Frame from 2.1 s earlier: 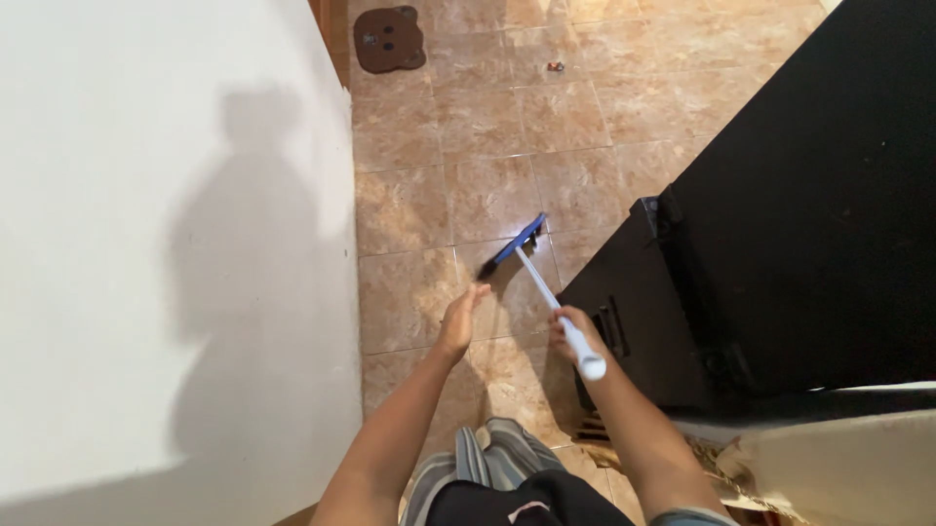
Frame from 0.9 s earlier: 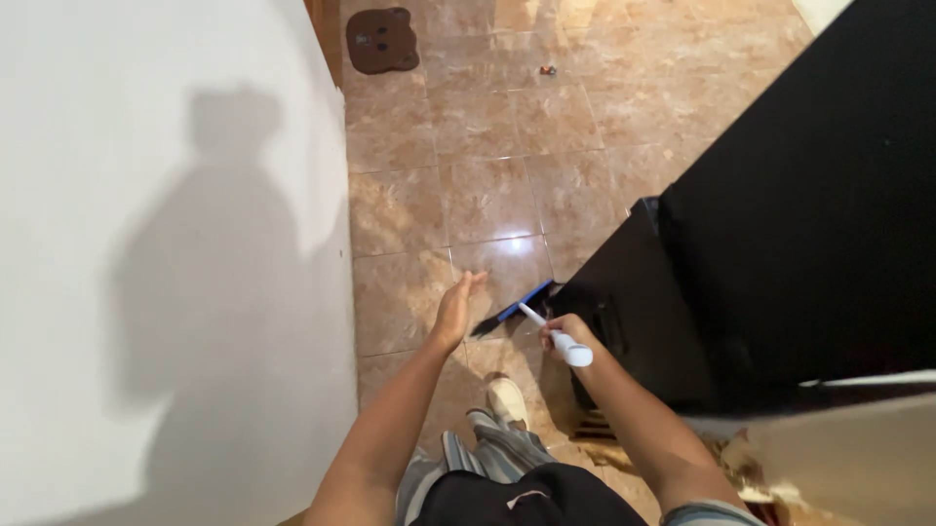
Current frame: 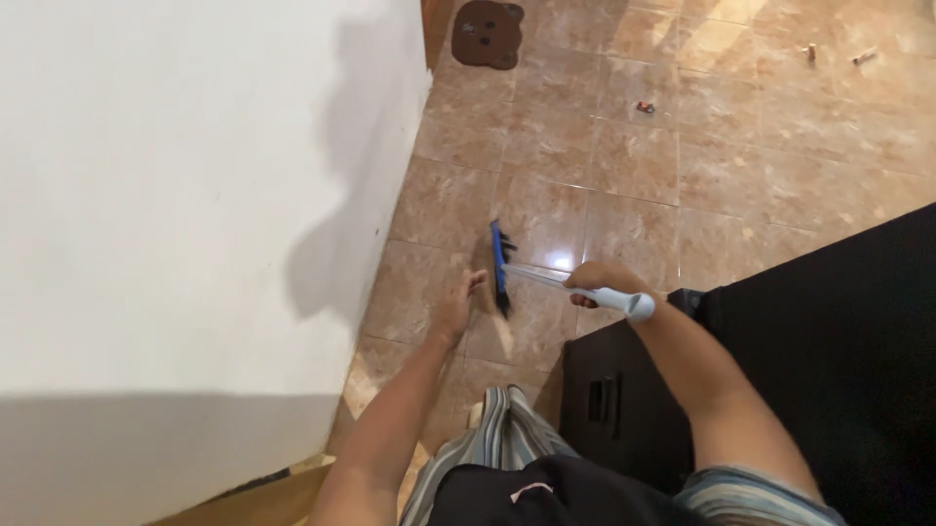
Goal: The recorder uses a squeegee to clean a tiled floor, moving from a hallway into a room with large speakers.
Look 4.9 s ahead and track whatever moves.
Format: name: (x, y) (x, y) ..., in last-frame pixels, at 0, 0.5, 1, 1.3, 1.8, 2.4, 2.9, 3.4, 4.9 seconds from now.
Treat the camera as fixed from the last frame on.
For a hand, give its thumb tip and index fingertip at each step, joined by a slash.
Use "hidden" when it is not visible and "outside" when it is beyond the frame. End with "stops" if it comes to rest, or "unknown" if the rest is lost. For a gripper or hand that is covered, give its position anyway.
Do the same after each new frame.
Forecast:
broom with blue head and white handle: (553, 278) (479, 348) (452, 411) (474, 349) (473, 317) (418, 425) (431, 332) (431, 355) (407, 390)
left hand: (463, 274)/(484, 275) (419, 301)/(439, 297) (379, 334)/(401, 324) (375, 333)/(397, 324) (359, 336)/(383, 324) (344, 341)/(368, 330) (334, 343)/(357, 333) (337, 340)/(360, 329) (324, 374)/(344, 358)
right hand: (565, 279)/(568, 288) (502, 358)/(503, 359) (477, 421)/(477, 422) (498, 361)/(498, 359) (501, 339)/(508, 335) (440, 429)/(438, 430) (448, 340)/(459, 338) (455, 367)/(458, 363) (434, 366)/(436, 362)

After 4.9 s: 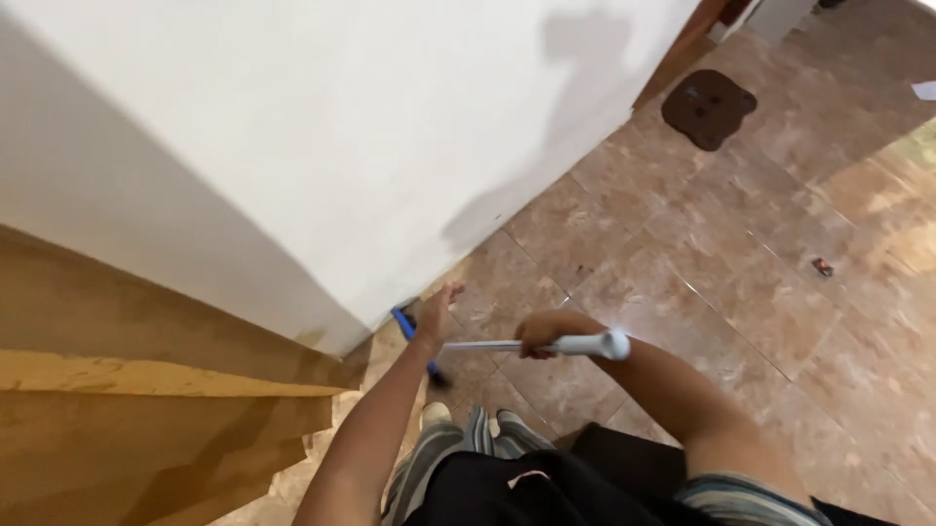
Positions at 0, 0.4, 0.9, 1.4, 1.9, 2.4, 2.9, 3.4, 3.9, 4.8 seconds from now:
broom with blue head and white handle: (502, 345) (480, 349) (532, 314) (443, 370) (470, 375) (378, 495) (351, 519) (458, 396) (353, 517) (379, 377)
left hand: (447, 284)/(464, 284) (395, 297)/(415, 293) (393, 298)/(415, 296) (346, 331)/(370, 323) (278, 450)/(309, 426) outside/(270, 492) outside/(246, 525) outside/(278, 498) outside/(266, 506) outside/(206, 494)
right hand: (538, 343)/(540, 341) (510, 346)/(515, 347) (548, 341)/(557, 343) (462, 374)/(463, 374) (490, 381)/(486, 380) (402, 492)/(405, 489) (368, 514)/(378, 513) (481, 407)/(484, 404) (372, 513)/(375, 511) (394, 382)/(407, 381)

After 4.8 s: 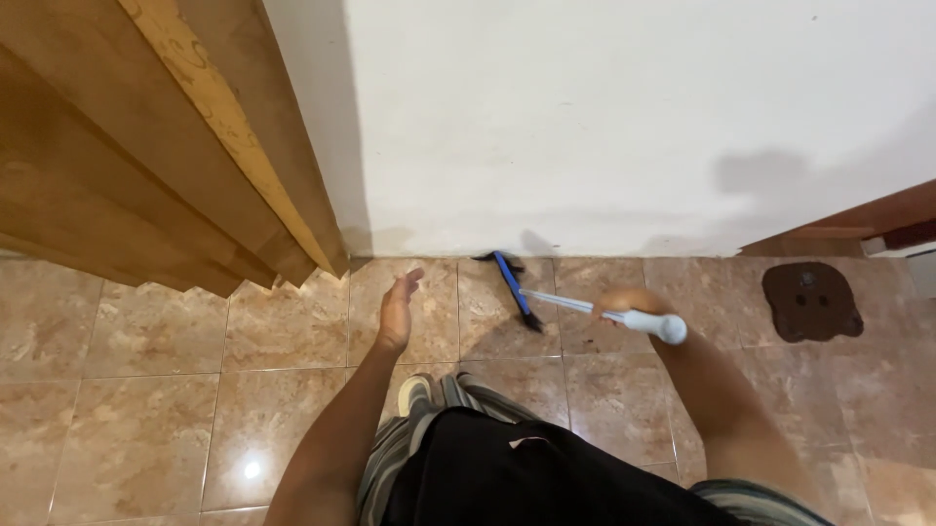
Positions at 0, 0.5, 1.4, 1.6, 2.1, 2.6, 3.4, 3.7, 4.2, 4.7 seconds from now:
broom with blue head and white handle: (579, 305) (491, 275) (598, 282) (585, 275) (662, 296) (679, 283) (727, 303) (694, 298) (730, 334) (727, 325)
left hand: (401, 277)/(421, 269) (429, 244)/(449, 242) (515, 209)/(528, 216) (542, 206)/(553, 217) (594, 204)/(598, 217) (685, 203)/(682, 219) (707, 210)/(704, 228) (710, 208)/(706, 227) (706, 215)/(704, 233) (701, 221)/(696, 245)
right hand: (589, 318)/(597, 327) (502, 279)/(514, 281) (614, 293)/(622, 300) (607, 285)/(600, 290) (676, 301)/(680, 309) (697, 287)/(699, 298) (739, 309)/(736, 318) (715, 305)/(708, 312) (750, 344)/(749, 356) (744, 340)/(741, 347)

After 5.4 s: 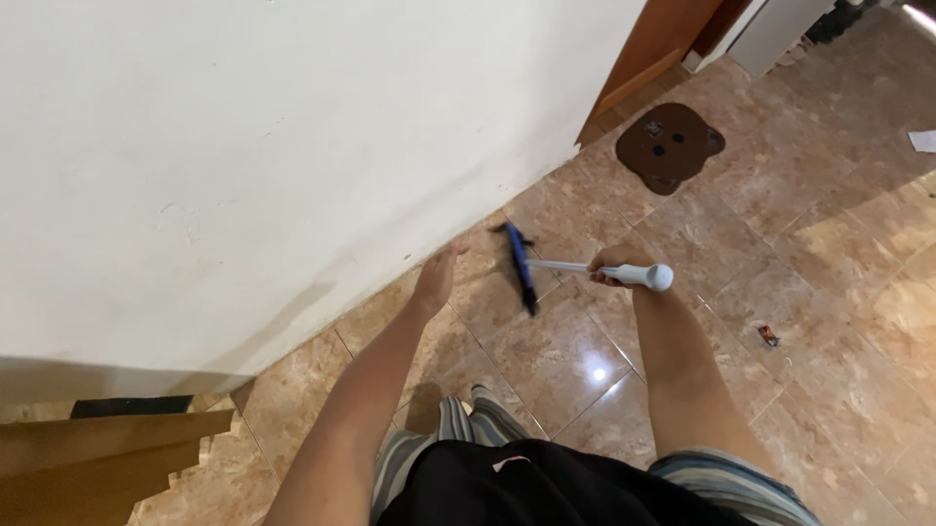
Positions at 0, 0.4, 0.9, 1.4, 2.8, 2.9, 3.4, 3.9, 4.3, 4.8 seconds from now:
broom with blue head and white handle: (575, 266) (533, 271) (515, 273) (539, 261) (539, 323) (547, 327) (597, 316) (543, 347) (598, 327) (574, 348)
left hand: (453, 245)/(468, 248) (450, 247)/(467, 251) (415, 256)/(433, 257) (432, 247)/(450, 250) (492, 238)/(506, 245) (497, 236)/(510, 244) (530, 241)/(542, 248) (534, 243)/(545, 253) (534, 250)/(546, 262) (550, 249)/(560, 257)
right hand: (589, 265)/(591, 274) (550, 269)/(558, 278) (531, 264)/(538, 273) (549, 255)/(548, 262) (559, 321)/(556, 328) (570, 325)/(569, 336) (615, 327)/(612, 329) (564, 352)/(557, 349) (614, 336)/(615, 344) (596, 365)/(586, 354)

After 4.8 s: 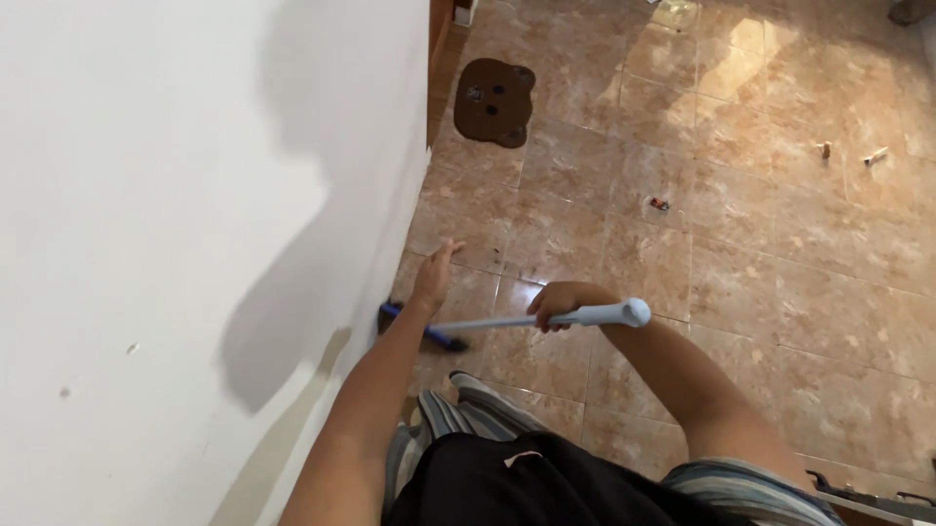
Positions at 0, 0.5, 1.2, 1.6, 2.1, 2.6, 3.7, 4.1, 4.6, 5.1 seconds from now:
broom with blue head and white handle: (515, 320) (530, 294) (533, 324) (579, 304) (638, 319) (740, 312) (789, 352) (761, 426) (798, 371) (857, 441)
left hand: (449, 244)/(464, 246) (450, 245)/(467, 248) (468, 234)/(481, 240) (533, 227)/(544, 237) (633, 231)/(637, 246) (726, 225)/(722, 244) (813, 286)/(801, 306) (847, 308)/(833, 330) (911, 316)/(895, 345) (922, 357)/(905, 384)
right hand: (539, 326)/(528, 320) (546, 296)/(551, 302) (554, 323)/(546, 318) (594, 323)/(588, 314) (652, 332)/(656, 337) (753, 332)/(744, 339) (796, 368)/(790, 373) (770, 416)/(767, 418) (800, 363)/(796, 362) (868, 464)/(860, 462)

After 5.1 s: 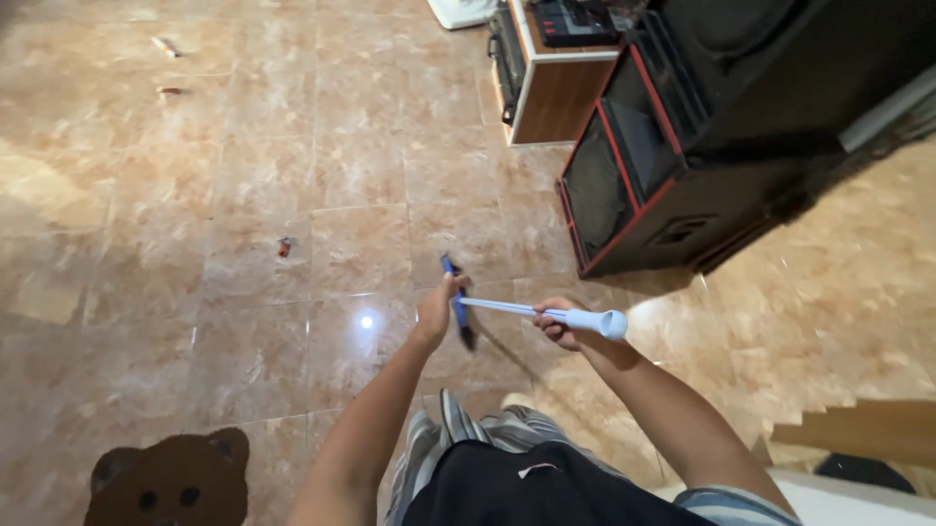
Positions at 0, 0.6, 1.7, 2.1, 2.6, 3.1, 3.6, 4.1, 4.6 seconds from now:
broom with blue head and white handle: (518, 308) (556, 339) (538, 272) (493, 304) (509, 276) (532, 304) (476, 290) (552, 314) (454, 313)
left hand: (446, 277)/(465, 279) (442, 286)/(460, 288) (445, 250)/(466, 253) (444, 251)/(464, 254) (451, 254)/(471, 258) (446, 258)/(464, 262) (444, 259)/(461, 263) (448, 262)/(466, 267) (418, 277)/(437, 279)
right hand: (538, 306)/(536, 309) (545, 326)/(545, 331) (533, 260)/(527, 261) (480, 294)/(479, 293) (534, 269)/(528, 276) (522, 297)/(523, 296) (489, 284)/(483, 290) (545, 306)/(541, 311) (443, 315)/(443, 314)

